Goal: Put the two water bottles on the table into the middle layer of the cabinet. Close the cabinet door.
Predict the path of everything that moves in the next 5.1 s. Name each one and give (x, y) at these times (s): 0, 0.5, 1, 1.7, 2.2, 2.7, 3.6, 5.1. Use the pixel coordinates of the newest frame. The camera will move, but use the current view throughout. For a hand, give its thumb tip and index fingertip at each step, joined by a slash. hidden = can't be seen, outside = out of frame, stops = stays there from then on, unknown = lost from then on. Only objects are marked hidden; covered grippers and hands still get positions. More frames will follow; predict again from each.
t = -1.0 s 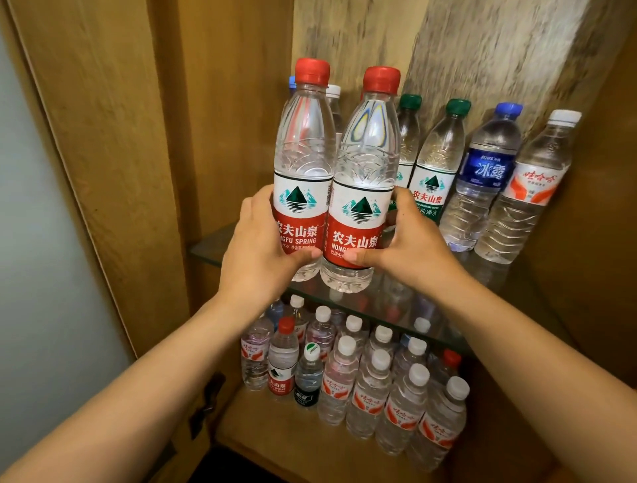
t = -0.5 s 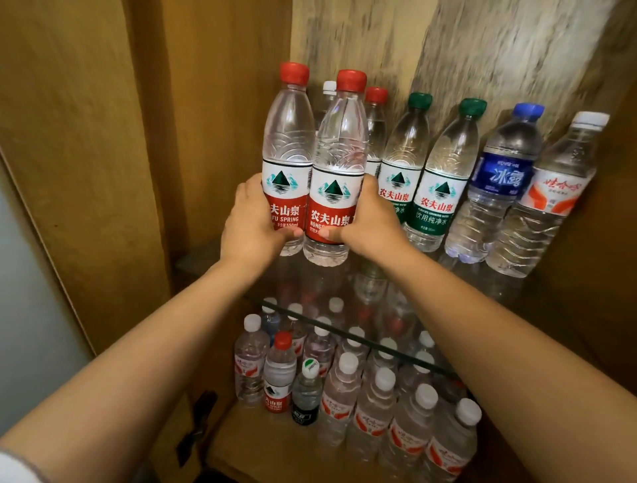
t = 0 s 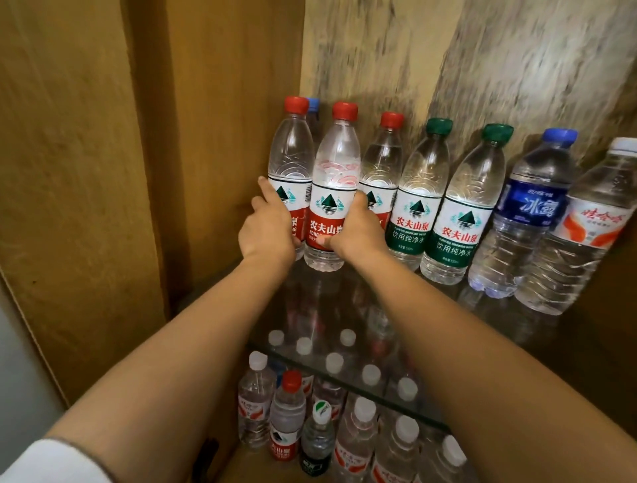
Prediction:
wooden cabinet door with frosted glass: (60, 259) (60, 259) (60, 259) (60, 259) (60, 259) (60, 259) hidden (553, 479)
left hand: (296, 236)/(258, 176) (290, 227)/(257, 166) (291, 226)/(259, 154) (261, 318)/(270, 282) unknown
right hand: (313, 237)/(348, 197) (313, 236)/(344, 193) (309, 234)/(341, 192) (284, 304)/(283, 276) unknown

